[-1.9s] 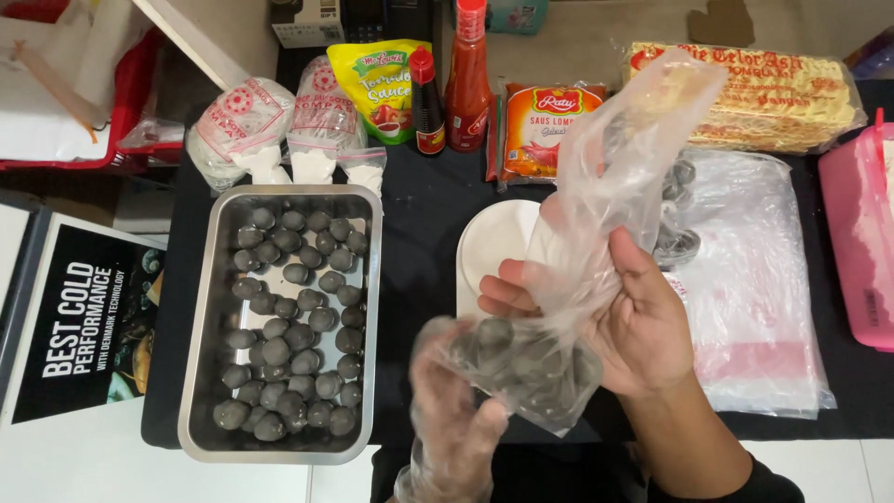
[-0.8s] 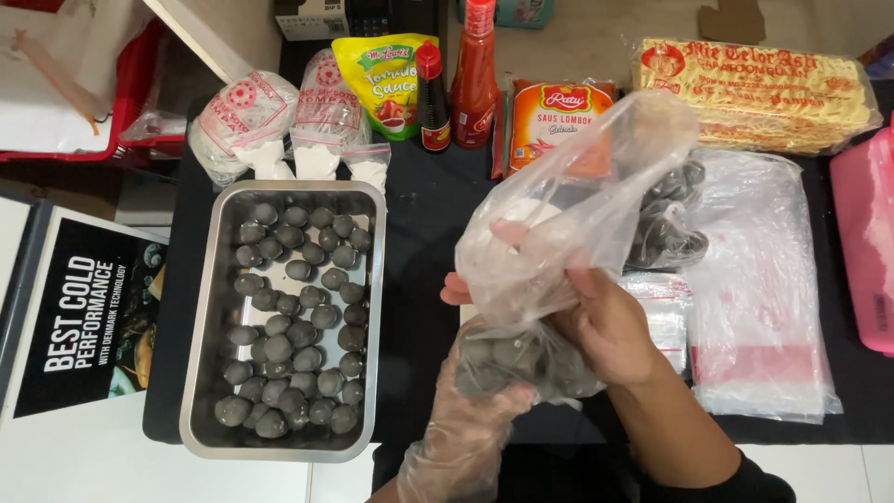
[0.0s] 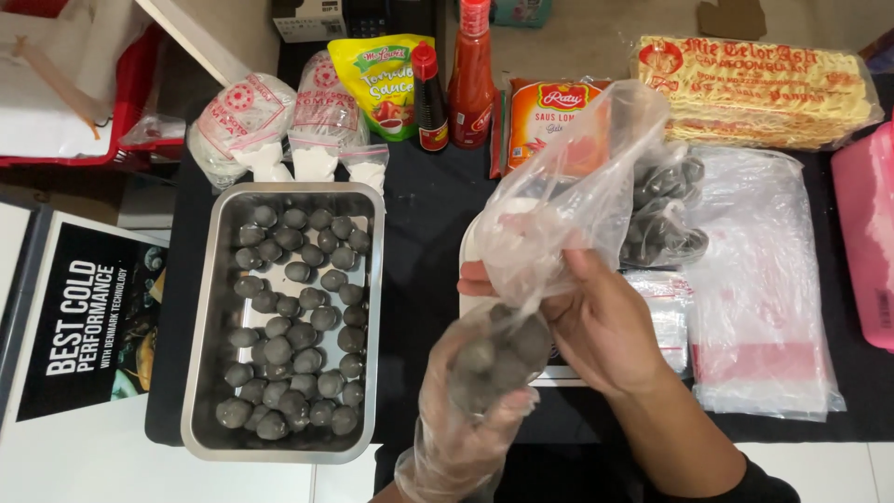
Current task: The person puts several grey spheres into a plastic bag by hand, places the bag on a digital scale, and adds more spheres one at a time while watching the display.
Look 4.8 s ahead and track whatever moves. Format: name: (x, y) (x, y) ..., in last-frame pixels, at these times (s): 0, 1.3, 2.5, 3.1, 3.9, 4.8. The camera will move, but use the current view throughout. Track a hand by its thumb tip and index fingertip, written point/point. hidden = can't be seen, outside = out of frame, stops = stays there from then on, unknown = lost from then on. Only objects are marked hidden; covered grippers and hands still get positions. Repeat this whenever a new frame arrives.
clear plastic bag of grey spheres: (500, 352) (479, 343) (509, 339) (507, 340) (539, 339) (552, 356)
left hand: (527, 391)/(484, 327) (458, 368)/(453, 294) (492, 362)/(475, 302) (488, 369)/(473, 309) (540, 369)/(496, 323) (543, 391)/(514, 312)
right hand: (571, 246)/(512, 233) (583, 317)/(576, 280) (556, 305)/(552, 263) (555, 319)/(546, 289) (565, 379)/(562, 314) (670, 384)/(684, 364)

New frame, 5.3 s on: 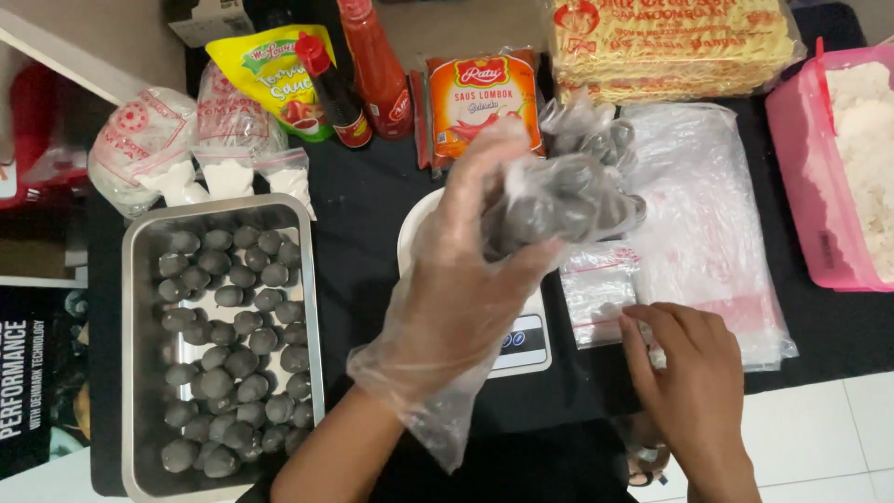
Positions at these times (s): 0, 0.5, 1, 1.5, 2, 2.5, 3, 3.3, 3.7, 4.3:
clear plastic bag of grey spheres: (562, 201) (643, 106) (624, 57) (633, 63) (634, 158) (623, 152) (617, 154) (615, 157) (614, 159) (618, 166)
left hand: (564, 249)/(528, 155) (631, 138)/(637, 37) (614, 82)/outside (620, 86)/(632, 13) (631, 163)/(633, 100) (621, 158)/(613, 105) (620, 160)/(610, 125) (609, 170)/(596, 117) (617, 163)/(589, 94) (511, 308)/(476, 237)
right hand: (628, 324)/(631, 312) (606, 246)/(608, 198) (615, 233)/(601, 201) (617, 233)/(602, 201) (642, 253)/(627, 226) (639, 251)/(630, 224) (660, 209)/(660, 175) (660, 210)/(662, 175) (666, 210)/(669, 176) (598, 299)/(593, 263)

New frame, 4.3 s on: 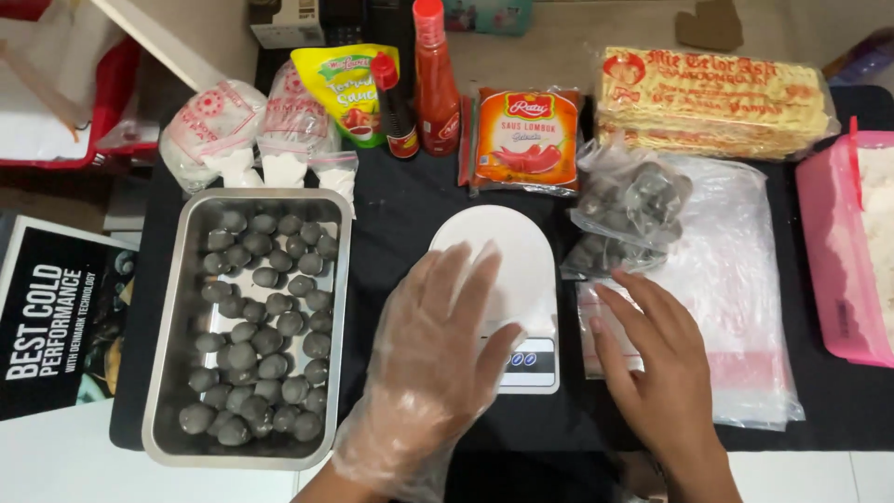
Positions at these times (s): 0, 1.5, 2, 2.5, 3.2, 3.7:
clear plastic bag of grey spheres: (631, 200) (608, 190) (615, 185) stops
left hand: (522, 321)/(495, 252) (459, 362)/(443, 308) (453, 359)/(438, 306) (449, 361)/(435, 308) (439, 336)/(417, 285) (438, 338)/(414, 288)
right hand: (604, 322)/(602, 288) (624, 211)/(640, 170) (646, 211)/(658, 185) (644, 225)/(677, 174) (613, 270)/(630, 226) (546, 336)/(552, 290)

